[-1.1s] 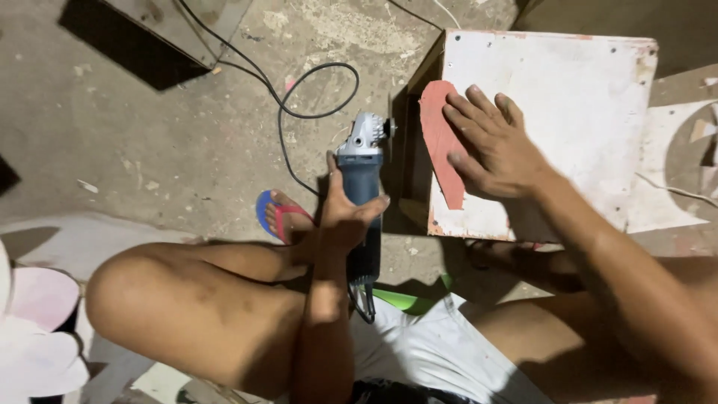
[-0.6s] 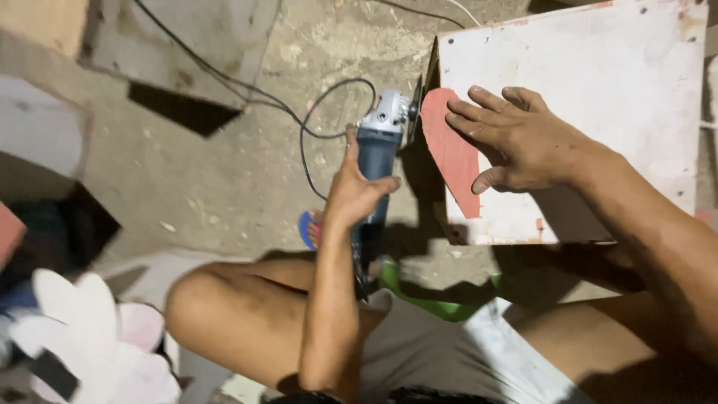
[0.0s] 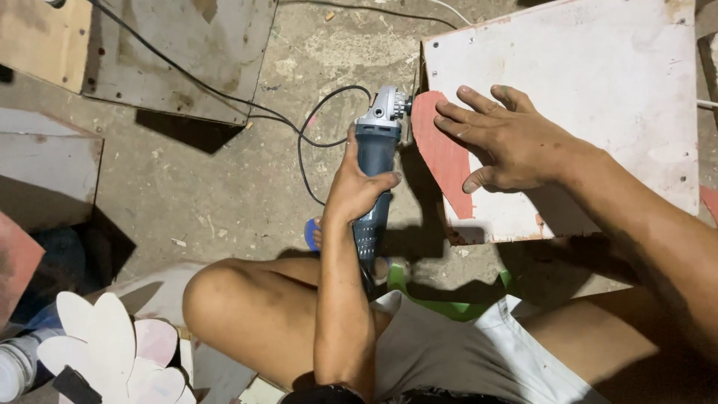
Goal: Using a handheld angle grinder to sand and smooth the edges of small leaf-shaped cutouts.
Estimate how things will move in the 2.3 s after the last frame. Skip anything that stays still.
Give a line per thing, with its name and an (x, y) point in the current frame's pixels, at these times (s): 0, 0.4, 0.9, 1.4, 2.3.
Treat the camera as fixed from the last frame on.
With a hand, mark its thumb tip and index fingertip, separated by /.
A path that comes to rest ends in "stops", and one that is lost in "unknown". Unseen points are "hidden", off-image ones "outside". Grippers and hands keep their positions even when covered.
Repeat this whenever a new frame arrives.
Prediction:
blue and silver angle grinder: (374, 173) (371, 174) (350, 183) (362, 189) (370, 191)
red leaf-shaped cutout: (443, 151) (445, 150) (430, 152) (447, 126) (440, 133)
left hand: (403, 176)/(358, 124) (406, 188)/(363, 129) (371, 186)/(322, 140) (381, 197)/(340, 146) (391, 198)/(345, 150)
right hand: (458, 196)/(436, 124) (462, 190)/(437, 122) (450, 188)/(418, 127) (475, 150)/(435, 128) (457, 159)/(433, 127)

